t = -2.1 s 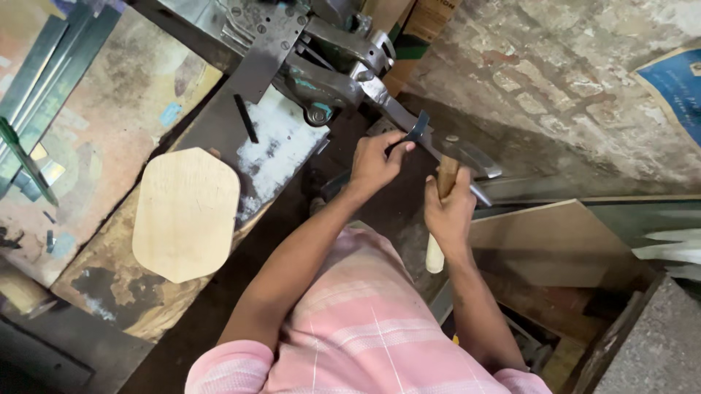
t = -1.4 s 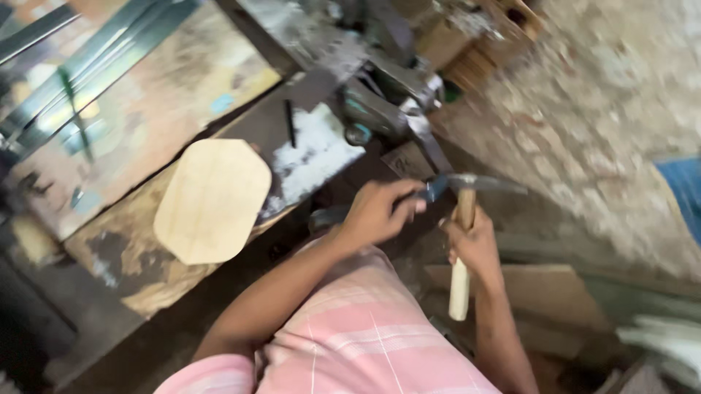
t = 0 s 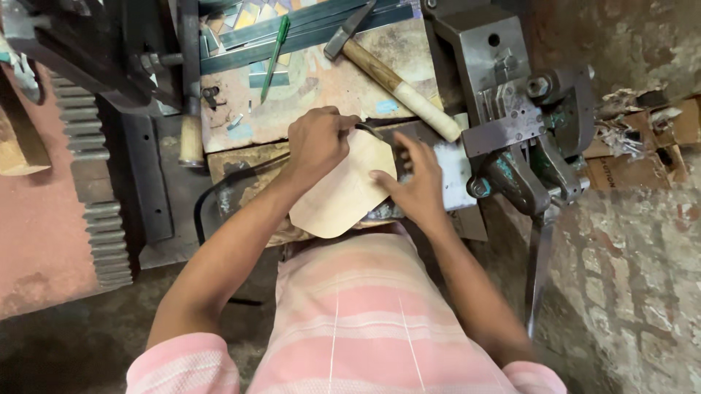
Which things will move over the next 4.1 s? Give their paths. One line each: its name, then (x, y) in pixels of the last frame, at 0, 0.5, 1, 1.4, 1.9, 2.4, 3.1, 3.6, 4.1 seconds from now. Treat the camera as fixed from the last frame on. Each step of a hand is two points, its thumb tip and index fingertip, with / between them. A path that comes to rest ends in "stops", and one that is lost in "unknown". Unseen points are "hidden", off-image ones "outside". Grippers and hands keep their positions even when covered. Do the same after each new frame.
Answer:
long bent steel strip: (250, 171) (257, 201) (254, 204) (253, 199) (300, 125) outside outside outside (312, 105)
steel bender lever: (539, 274) (539, 274) (539, 274) (539, 274) (519, 273) (507, 273) (517, 279) (554, 252) (543, 253)
left hand: (345, 128)/(360, 120) (350, 164)/(350, 127) (354, 173)/(353, 132) (355, 168)/(351, 127) (563, 145)/(530, 118) (470, 71)/(486, 70) (460, 71)/(473, 66) (470, 46)/(486, 11) (289, 159)/(354, 83)
right hand: (374, 177)/(397, 137) (367, 170)/(374, 134) (369, 172)/(385, 129) (366, 130)/(370, 128) (574, 159)/(568, 169) (504, 297)/(520, 312) (527, 323)/(540, 324) (531, 277)/(547, 274) (360, 179)/(377, 140)

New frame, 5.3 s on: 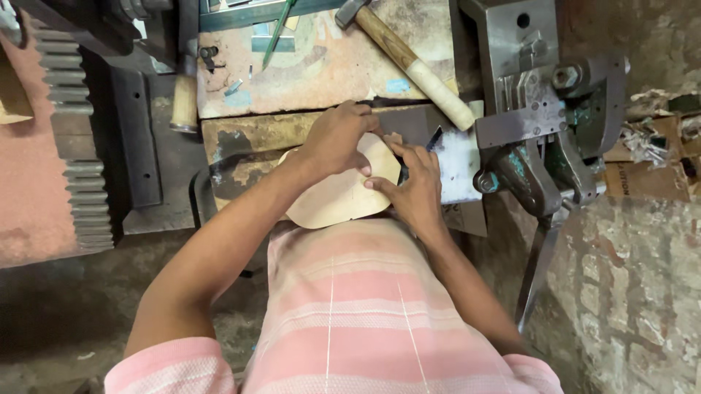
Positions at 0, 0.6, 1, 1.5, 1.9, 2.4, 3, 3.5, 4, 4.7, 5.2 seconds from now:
wooden-handled hammer: (399, 53) (399, 53) (399, 53) (399, 53) (399, 53) (403, 53) (605, 296) (551, 289) (539, 275) (534, 277) (394, 56)
long bent steel strip: (257, 155) (253, 156) (255, 150) (256, 149) (251, 148) (208, 230) (421, 294) (415, 284) (416, 284) (276, 289) (229, 153)
left hand: (363, 172)/(375, 134) (347, 166)/(354, 111) (354, 175)/(366, 133) (351, 174)/(366, 132) (351, 166)/(361, 124) (321, 212)/(326, 177) (515, 295)/(513, 283) (505, 268)/(503, 256) (505, 269)/(505, 259) (396, 239)/(410, 210) (313, 135)/(330, 126)
right hand: (368, 186)/(391, 142) (363, 182)/(375, 131) (364, 182)/(376, 134) (371, 178)/(388, 146) (381, 137)/(387, 134) (383, 51)/(402, 32) (572, 287)/(593, 275) (543, 286)/(547, 278) (532, 282)/(536, 273) (501, 266)/(519, 262) (362, 31)/outside

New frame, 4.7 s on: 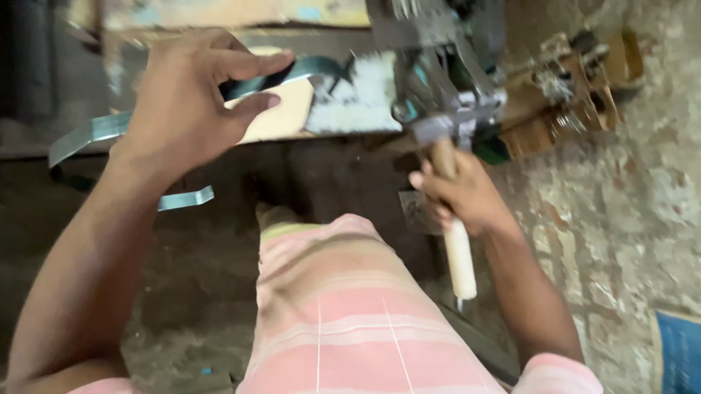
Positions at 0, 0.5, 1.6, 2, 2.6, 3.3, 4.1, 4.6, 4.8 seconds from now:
wooden-handled hammer: (449, 197) outside outside stops
long bent steel strip: (115, 125) (136, 74) (169, 72) (173, 72) (187, 70) outside outside outside outside
steel bender lever: (459, 190) (459, 190) (459, 190) (459, 190) (459, 190) (459, 190) (450, 244) (456, 247) (459, 252)
left hand: (273, 108)/(278, 64) (226, 61)/(244, 54) (271, 104)/(290, 66) (277, 106)/(296, 69) (183, 77)/(190, 53) outside outside (321, 4)/outside (330, 5)/outside
right hand: (409, 177)/(427, 174) outside (290, 114)/(312, 84) (290, 113)/(313, 88) (293, 70)/(299, 67) (446, 135)/(492, 128) (460, 277)/(479, 286) (458, 268)/(472, 284) (459, 269)/(472, 289)

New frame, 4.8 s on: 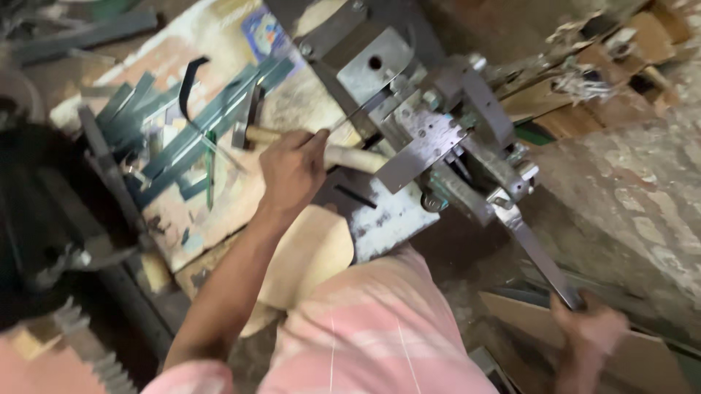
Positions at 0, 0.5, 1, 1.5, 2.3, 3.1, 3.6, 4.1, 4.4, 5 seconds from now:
long bent steel strip: (265, 162) (238, 176) (214, 266) (215, 272) (239, 267) (236, 268) (226, 282) (226, 281) (220, 288) (225, 281)
pale plywood template: (303, 255) (303, 255) (303, 255) (305, 244) (318, 250) (314, 248) stops
small dark saw blade piece: (355, 196) (355, 196) (355, 196) (355, 196) (355, 196) hidden hidden (353, 191) (361, 184) (264, 254)
steel bender lever: (542, 260) (529, 252) (490, 266) stops
left hand: (320, 144)/(328, 131) (268, 158)/(271, 136) (230, 262)/(235, 239) (278, 262)/(262, 229) (324, 245)/(318, 196) (314, 251)/(292, 213) (293, 272)/(266, 243) (291, 273)/(265, 245) (291, 272)/(264, 245) (295, 263)/(266, 237)
right hand: (550, 279)/(573, 294) (524, 267)/(549, 253) (327, 238)/(328, 190) (323, 237)/(314, 187) (336, 234)/(340, 184) (322, 235)/(312, 196) (323, 230)/(315, 194) (371, 191)/(371, 175) (374, 191)/(375, 176) (295, 252)/(273, 253)

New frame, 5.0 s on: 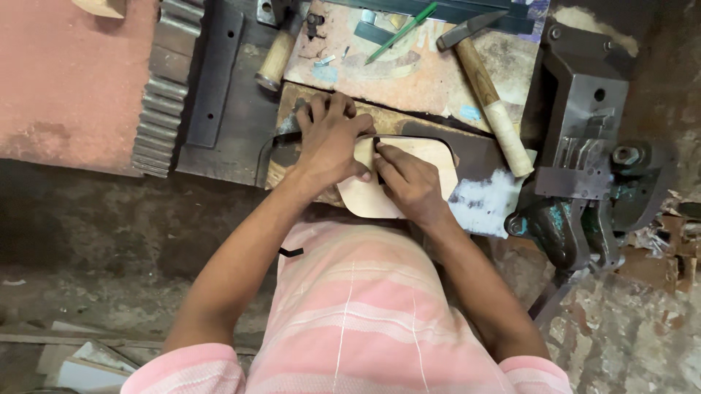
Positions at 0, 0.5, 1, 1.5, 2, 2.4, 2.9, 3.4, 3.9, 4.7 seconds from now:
long bent steel strip: (296, 137) (297, 137) (296, 137) (296, 137) (301, 135) (321, 136) stops
small dark saw blade piece: (378, 149) (391, 151) (376, 144) (478, 175) (476, 168) (474, 163) stops
left hand: (368, 179)/(370, 137) (370, 180)/(371, 136) (369, 180)/(370, 133) (366, 180)/(371, 137) (365, 183)/(371, 139) (404, 184)/(426, 142) (401, 184)/(427, 149) (406, 157)/(429, 148) (406, 188)/(428, 152) (407, 185)/(421, 150)
right hand: (384, 171)/(379, 154) (397, 166)/(395, 148) (382, 154)/(385, 143) (476, 175)/(482, 171) (415, 177)/(437, 144) (415, 177)/(455, 138) (415, 177)/(441, 164) (441, 170)/(445, 163) (420, 185)/(440, 166) (423, 178)/(440, 159)

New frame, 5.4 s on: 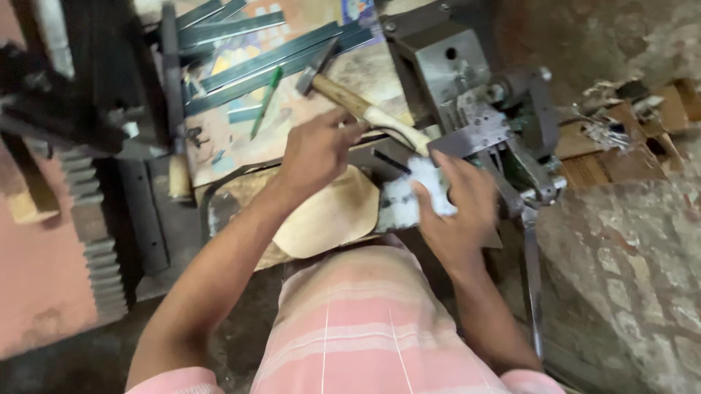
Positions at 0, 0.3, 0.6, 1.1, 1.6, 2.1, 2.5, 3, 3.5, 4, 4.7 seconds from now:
long bent steel strip: (250, 167) (290, 229) (329, 201) (332, 204) (332, 202) (273, 217) (239, 196) (243, 206) (247, 204) (234, 208) (216, 218)
steel bender lever: (532, 282) (518, 260) (548, 312) (539, 309) (521, 291) (525, 278) (522, 267) stops
left hand: (343, 142)/(366, 127) (428, 80)/(436, 63) (442, 85)/(450, 70) (432, 88)/(447, 80) (435, 90)/(451, 80) (354, 53)/(382, 30) (309, 171)/(334, 158) (340, 206)/(344, 167) (342, 204)/(344, 167) (300, 205)/(296, 182) (262, 198)/(263, 191)
right hand: (416, 184)/(440, 161) (507, 273)/(529, 277) (568, 368)/(595, 368) (569, 372)/(572, 364) (535, 324)/(551, 337) (521, 299)/(535, 298) (352, 206)/(379, 160) (352, 203)/(367, 171) (349, 207)/(360, 167) (349, 205)/(363, 170) (350, 199)/(364, 168)

